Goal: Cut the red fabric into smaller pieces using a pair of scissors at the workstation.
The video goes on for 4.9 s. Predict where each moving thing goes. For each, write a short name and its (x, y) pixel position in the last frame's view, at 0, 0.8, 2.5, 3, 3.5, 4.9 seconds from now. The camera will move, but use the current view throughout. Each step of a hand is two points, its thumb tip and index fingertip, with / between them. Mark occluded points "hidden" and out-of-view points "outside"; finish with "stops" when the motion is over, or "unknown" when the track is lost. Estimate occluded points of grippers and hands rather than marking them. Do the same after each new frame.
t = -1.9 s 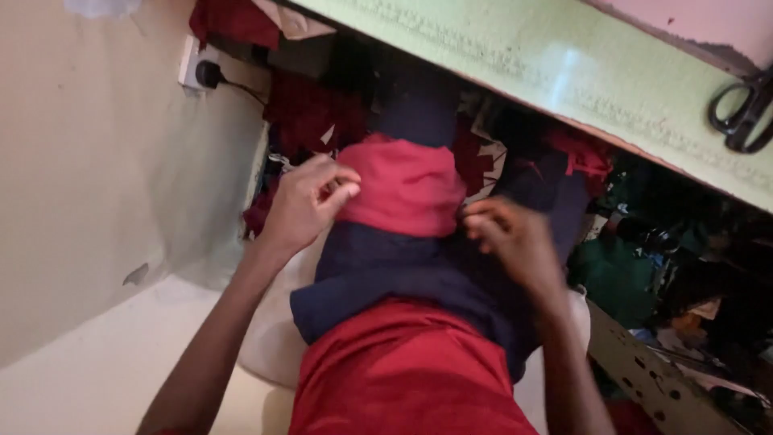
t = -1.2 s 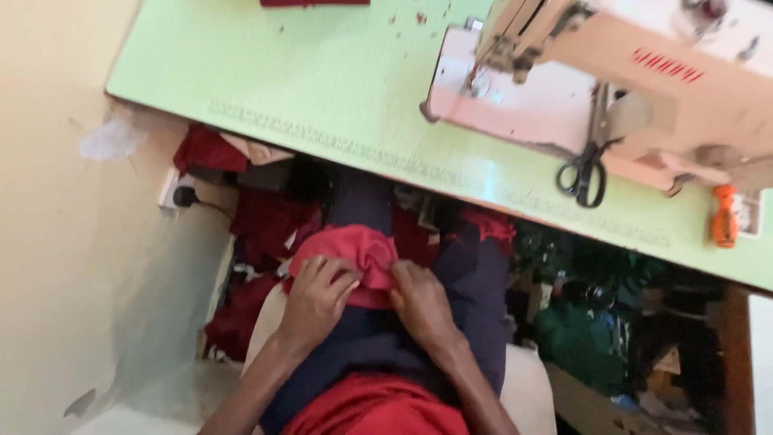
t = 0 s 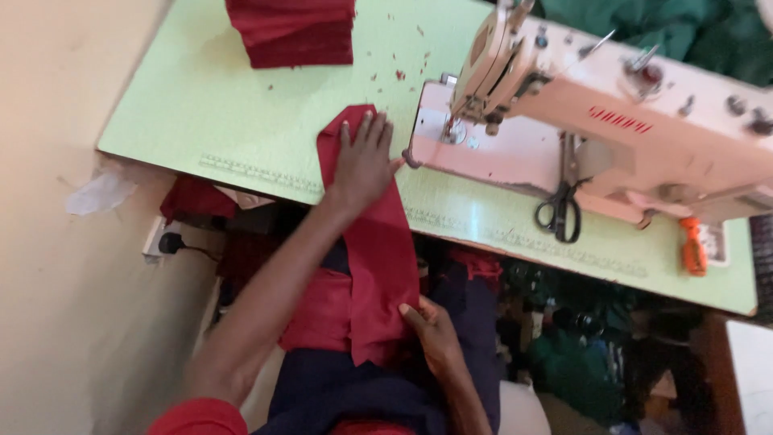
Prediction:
red fabric strip: (377, 236) (384, 209) (369, 196) (389, 189) (386, 186) (372, 197)
left hand: (404, 161)/(389, 121) (391, 262)/(387, 208) (373, 141)/(367, 125) (403, 162)/(380, 133) (337, 185)/(334, 183) (301, 194)/(312, 187)
right hand: (400, 307)/(394, 296) (413, 309)/(410, 287) (408, 236)/(421, 223) (392, 257)/(399, 221) (451, 232)/(437, 222) (454, 229)/(427, 226)

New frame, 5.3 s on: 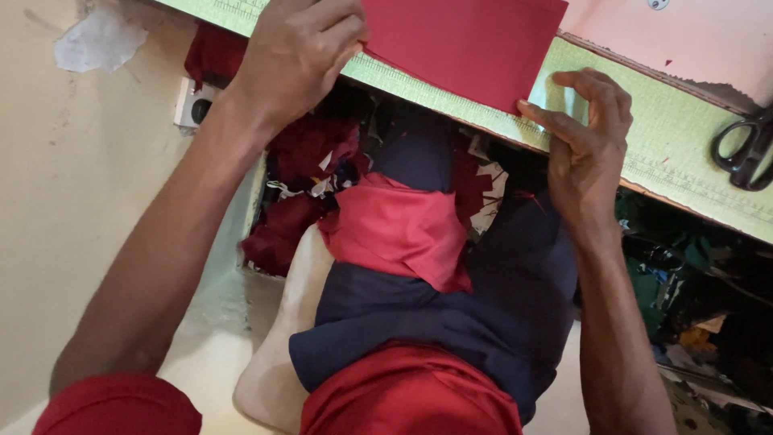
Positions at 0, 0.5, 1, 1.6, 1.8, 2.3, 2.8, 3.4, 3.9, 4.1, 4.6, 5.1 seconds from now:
black-handled scissors: (758, 133) outside (657, 221) (512, 217) (513, 215) (512, 181) (510, 155) (560, 208) (555, 237) (546, 241) (517, 230) (517, 208)
red fabric strip: (449, 43) (551, 68) (554, 70) (570, 77) (573, 79) (565, 75) (564, 82) (592, 67) (466, 15) (434, 22) (439, 48) (449, 47)
left hand: (363, 34)/(357, 35) (481, 88)/(479, 109) (490, 104)/(486, 106) (500, 117)/(498, 109) (494, 118)/(492, 114) (487, 115)/(485, 117) (485, 127)/(485, 126) (557, 81)/(597, 26) (476, 79)/(435, 3) (474, 43)/outside (495, 90)/(484, 8) (502, 93)/(491, 11)
right hand: (556, 110)/(520, 104) (701, 150)/(750, 139) (608, 258)/(573, 295) (492, 290)/(486, 302) (489, 283)/(486, 297) (492, 253)/(483, 268) (492, 225)/(489, 253) (535, 279)/(515, 296) (529, 291)/(516, 314) (538, 301)/(521, 327) (508, 305)/(503, 325) (483, 283)/(527, 288)

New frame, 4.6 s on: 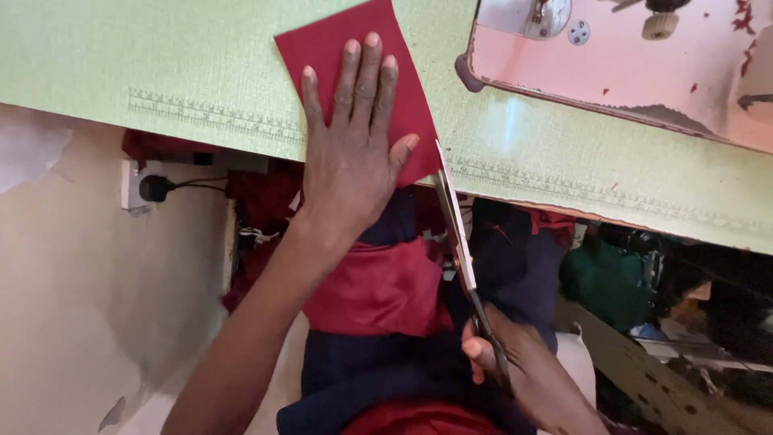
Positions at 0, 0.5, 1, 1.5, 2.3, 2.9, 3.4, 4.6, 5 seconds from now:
black-handled scissors: (464, 266) (475, 227) (478, 227) (454, 195) (438, 211) (485, 199) (506, 191) (709, 172) (709, 172)
red fabric strip: (358, 99) (367, 96) (374, 97) (368, 112) (369, 152) (367, 144) (379, 130) (335, 40) (319, 99)
left hand: (422, 129)/(392, 57) (429, 130)/(400, 59) (428, 134)/(403, 59) (403, 71)/(376, 1) (403, 133)/(394, 58) (390, 90)/(385, 54) (396, 70)/(387, 47) (324, 115)/(318, 83) (343, 143)/(329, 103)
right hand: (467, 341)/(471, 356) (446, 315)/(491, 312) (458, 317)/(483, 337) (438, 295)/(473, 303) (424, 312)/(451, 320) (447, 269)/(438, 292) (466, 279)/(507, 259) (554, 184)/(578, 172) (345, 128)/(338, 108)

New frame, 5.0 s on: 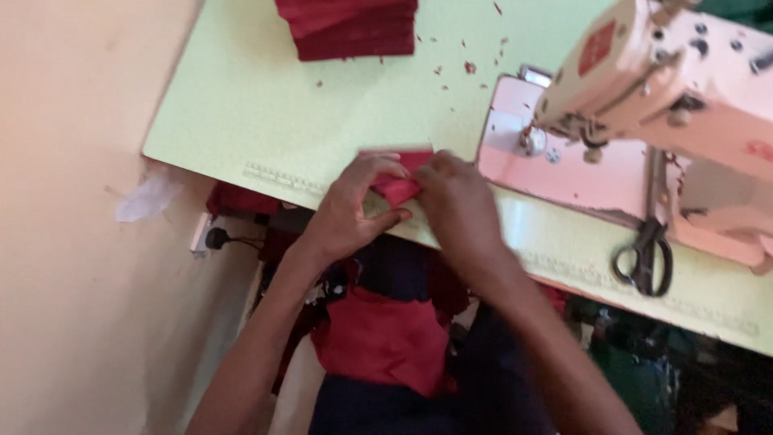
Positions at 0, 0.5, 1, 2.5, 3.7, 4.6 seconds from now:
red fabric strip: (399, 175) outside hidden hidden hidden hidden
red fabric strip: (384, 341) (384, 341) (384, 341) (423, 231) (427, 185) (429, 184)
left hand: (410, 208)/(404, 179) outside (324, 220)/(332, 219) (455, 143)/(441, 100) (430, 170)/(430, 166) (438, 120)/(423, 111)
right hand: (414, 197)/(412, 182) outside (464, 258)/(462, 257) (459, 343)/(456, 348) (451, 265)/(463, 258) (450, 247)/(466, 233)

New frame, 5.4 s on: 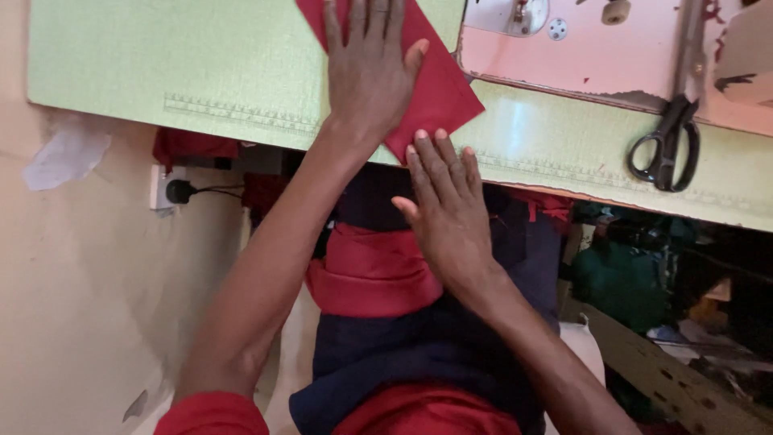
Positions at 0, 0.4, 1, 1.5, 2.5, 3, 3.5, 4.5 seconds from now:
black-handled scissors: (681, 101) (681, 101) (681, 101) (681, 101) (681, 101) (689, 119) (487, 283) (448, 241)
red fabric strip: (405, 66) (402, 78) (359, 94) (366, 98) (380, 99) (458, 105) (471, 108) (457, 117)
right hand: (402, 195)/(411, 146) (493, 143)/(475, 124) (484, 143)/(450, 134) (488, 141)/(454, 135) (489, 148)/(463, 145) (659, 163)/(692, 149) (498, 346)/(485, 355) (457, 310)/(469, 325)

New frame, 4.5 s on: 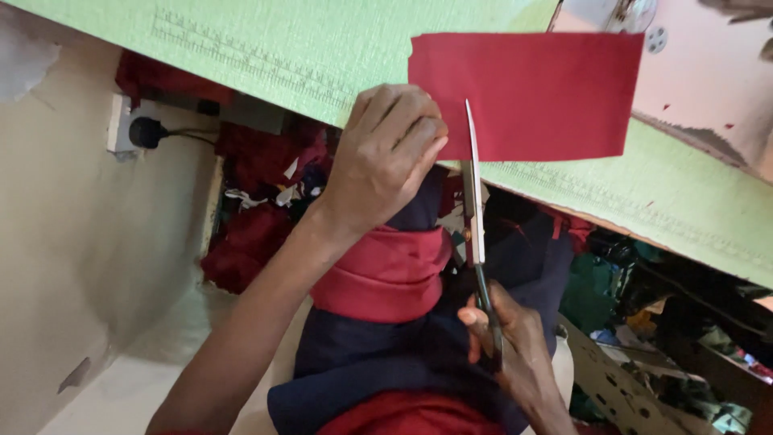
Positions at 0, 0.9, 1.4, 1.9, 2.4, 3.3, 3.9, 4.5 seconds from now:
black-handled scissors: (476, 236) (465, 195) (554, 238) (578, 251) (550, 279) (513, 223) (513, 179) (507, 170)
red fabric strip: (522, 97) (518, 107) (551, 88) (437, 54) (432, 26) (429, 51) (431, 59) (434, 90)
left hand: (444, 127)/(439, 130) (437, 137)/(434, 144) (535, 96)/(573, 26) (440, 96)/(394, 11) (474, 15)/outside (483, 89)/(468, 3) (473, 28)/outside (464, 74)/outside
right hand: (463, 306)/(468, 320) (452, 241)/(463, 279) (520, 285)/(504, 313) (521, 295)/(509, 319) (535, 325)/(514, 358) (480, 302)/(499, 327) (473, 265)/(494, 282) (459, 265)/(484, 277)

